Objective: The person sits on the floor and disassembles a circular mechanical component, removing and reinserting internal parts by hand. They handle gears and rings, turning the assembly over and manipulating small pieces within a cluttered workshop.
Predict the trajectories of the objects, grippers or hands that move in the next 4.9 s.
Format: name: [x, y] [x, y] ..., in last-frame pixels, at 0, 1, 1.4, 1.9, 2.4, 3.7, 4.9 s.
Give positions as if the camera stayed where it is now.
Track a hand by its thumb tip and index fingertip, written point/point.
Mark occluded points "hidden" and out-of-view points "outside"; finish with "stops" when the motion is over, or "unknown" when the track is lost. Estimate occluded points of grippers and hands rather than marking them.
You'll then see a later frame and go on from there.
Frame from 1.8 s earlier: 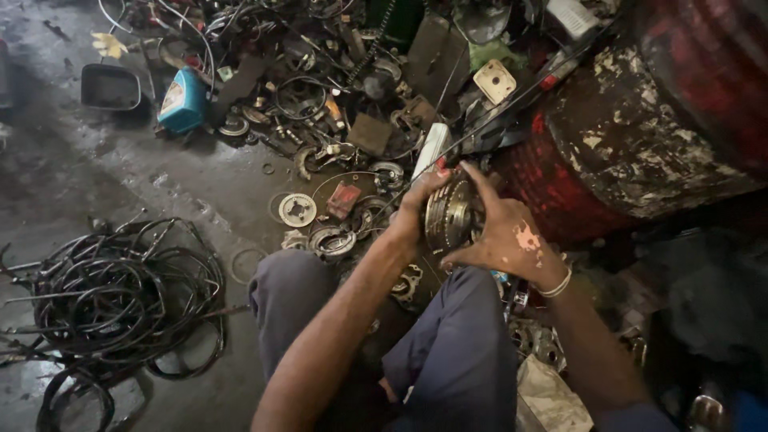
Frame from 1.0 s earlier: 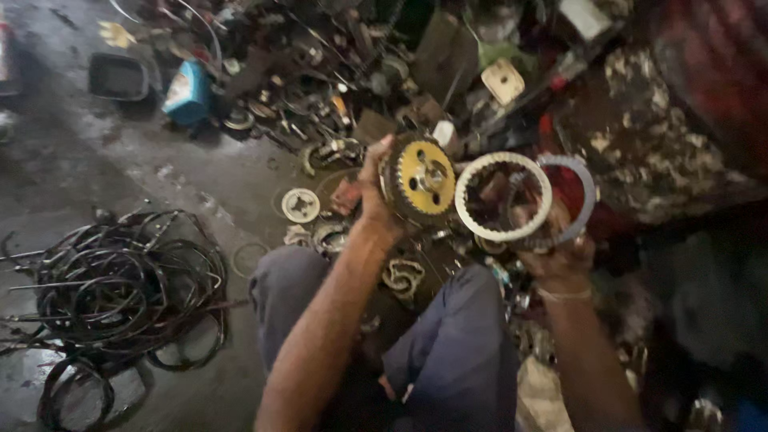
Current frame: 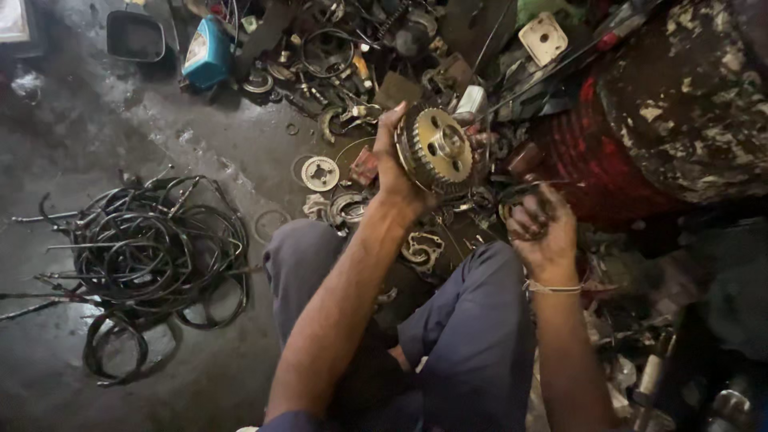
toothed metal clutch hub: [436, 148] [440, 150] [443, 153] [452, 136] [463, 141] [473, 148] [451, 130]
grey steel clutch ring: hidden [485, 141] [478, 159] hidden hidden hidden hidden
dark clutch plate ring: hidden hidden hidden hidden [479, 138] [520, 139] [534, 190]
left hand: [394, 104]/[466, 114] [400, 104]/[471, 122] [403, 106]/[482, 120] [408, 94]/[441, 93] [428, 92]/[474, 105] [452, 99]/[486, 112] [417, 87]/[464, 93]
right hand: [549, 188]/[546, 199] [470, 197]/[482, 175] [470, 198]/[479, 181] [447, 186]/[466, 146] [467, 189]/[492, 111] [503, 185]/[529, 102] [497, 194]/[523, 155]

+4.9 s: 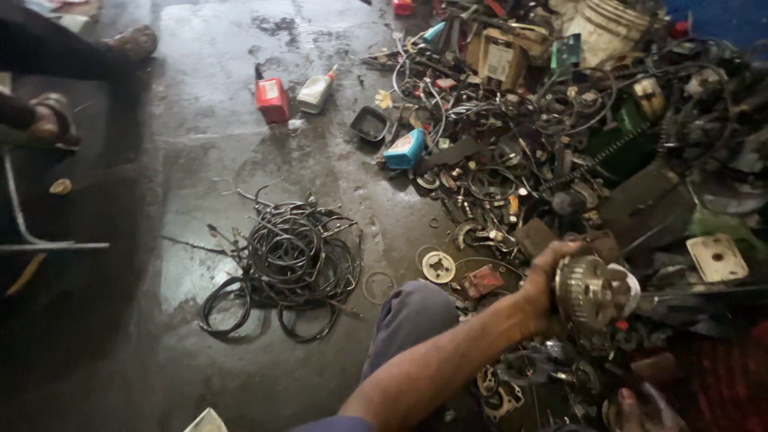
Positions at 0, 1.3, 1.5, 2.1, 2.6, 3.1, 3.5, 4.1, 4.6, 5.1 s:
toothed metal clutch hub: [589, 292] [609, 314] [602, 315] [600, 315] [608, 311] [613, 311] [610, 306] [612, 304] [596, 290] [573, 307]
left hand: [571, 243]/[614, 267] [604, 264]/[631, 298] [599, 272]/[631, 300] [607, 273]/[628, 300] [602, 267]/[634, 297] [605, 269]/[633, 295] [609, 271]/[630, 287] [602, 266]/[636, 282] [579, 254]/[628, 269] [565, 260]/[607, 282]
right hand: [611, 385]/[656, 362] [605, 357]/[641, 279] [599, 357]/[632, 281] [587, 352]/[634, 278] [603, 353]/[629, 274] [603, 331]/[639, 277] [612, 333]/[638, 275] [622, 344]/[636, 308] [599, 331]/[614, 300] [575, 352]/[602, 266]

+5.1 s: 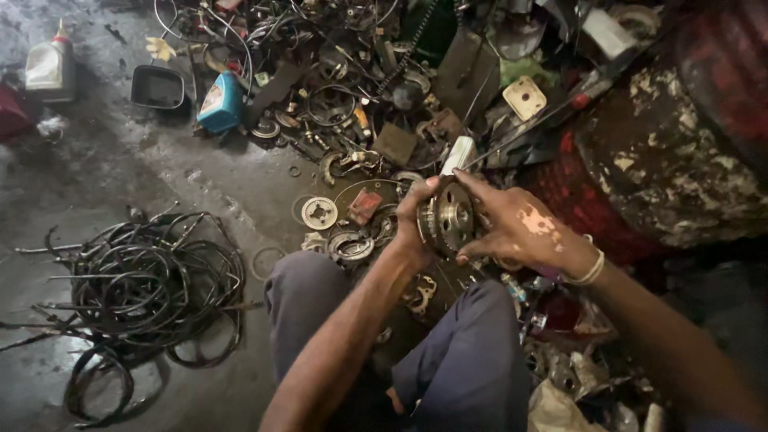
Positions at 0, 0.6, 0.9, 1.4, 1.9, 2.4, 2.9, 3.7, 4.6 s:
toothed metal clutch hub: [448, 220] [442, 213] [437, 209] [436, 206] [442, 210] [449, 229] [456, 224] [464, 225] [456, 205]
thin dark clutch ring: hidden hidden hidden hidden hidden hidden hidden [476, 222] [529, 182]
left hand: [428, 178]/[468, 181] [419, 169]/[469, 176] [409, 164]/[472, 183] [402, 162]/[462, 178] [412, 164]/[479, 184] [440, 179]/[474, 183] [435, 171]/[472, 181] [454, 184]/[495, 191] [421, 161]/[482, 166]
right hand: [461, 263]/[460, 169] [454, 261]/[462, 167] [467, 260]/[445, 194] [479, 244]/[469, 211] [482, 235]/[473, 213] [450, 257]/[444, 189] [471, 272]/[457, 177] [479, 272]/[470, 176] [576, 196]/[551, 192]

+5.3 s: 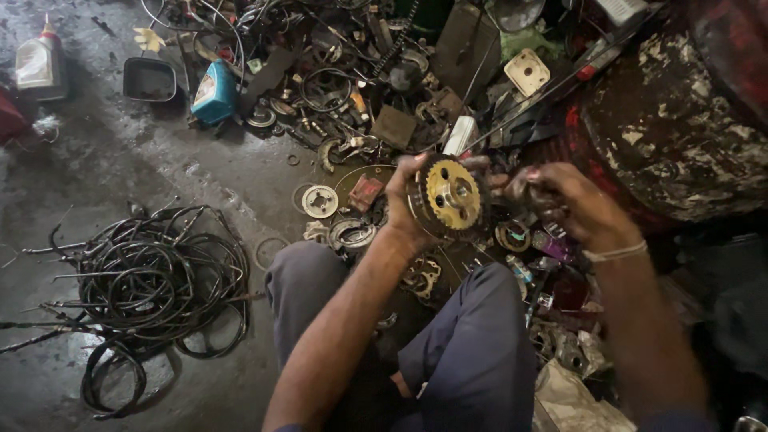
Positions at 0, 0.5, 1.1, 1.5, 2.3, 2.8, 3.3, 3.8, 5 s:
toothed metal clutch hub: [449, 197] [447, 190] [455, 190] [439, 180] [451, 192] [452, 196] [436, 180] [437, 175] hidden
dark clutch friction rings: [430, 202] [433, 196] [532, 183] hidden hidden hidden hidden hidden hidden
thin steel clutch ring: hidden hidden hidden hidden hidden [451, 197] [508, 180] [504, 175] hidden
left hand: [420, 155]/[479, 156] [419, 149]/[470, 151] [424, 145]/[483, 154] [406, 134]/[464, 140] [435, 146]/[470, 152] [433, 154]/[480, 154] [392, 140]/[469, 131] [398, 139]/[473, 128] unknown
right hand: [534, 175]/[523, 194] [466, 220]/[474, 167] [518, 241]/[533, 135] [471, 219]/[480, 171] [467, 233]/[469, 145] [481, 229]/[485, 135] [503, 229]/[515, 137] [491, 195]/[491, 164] outside

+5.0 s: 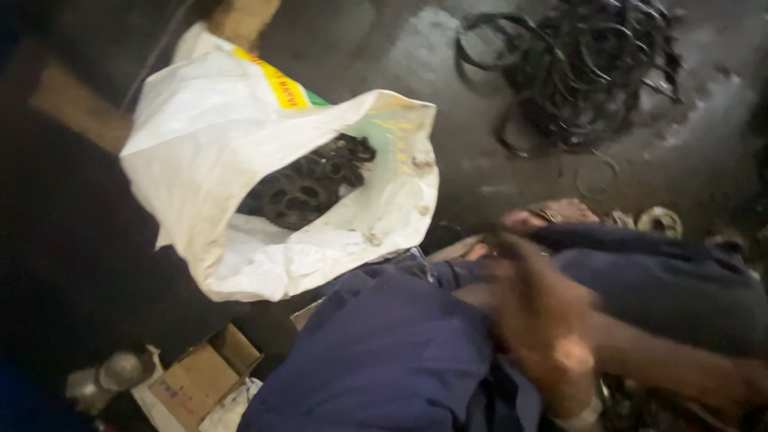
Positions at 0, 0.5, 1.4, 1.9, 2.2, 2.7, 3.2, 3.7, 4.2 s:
right hand: [483, 259]/[490, 230] [515, 291]/[529, 261] outside outside outside outside outside outside outside

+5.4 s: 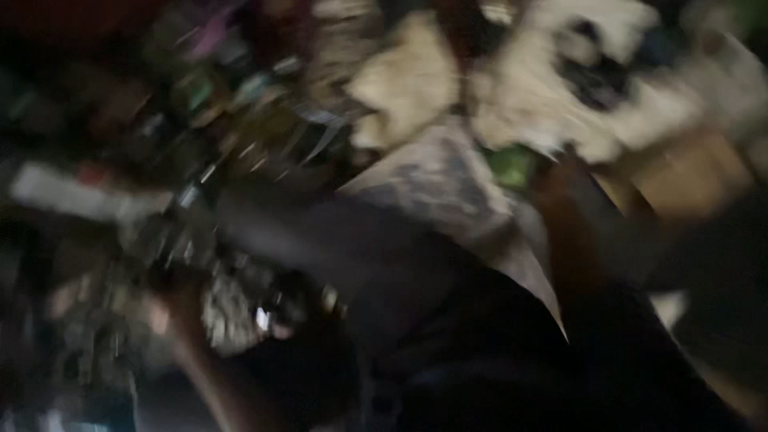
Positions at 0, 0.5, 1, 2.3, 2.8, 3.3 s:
white plastic bottle with red label: [84, 194] [84, 194] [84, 194] hidden [26, 423] hidden
left hand: [167, 266]/[171, 283] [19, 403]/outside [123, 367]/[87, 357] [103, 333]/[56, 316] [61, 345]/outside unknown
right hand: [602, 130]/[585, 132] [416, 72]/[411, 73] [148, 213]/[147, 205] [143, 195]/[146, 158] [188, 300]/[171, 289] [113, 266]/[103, 264]

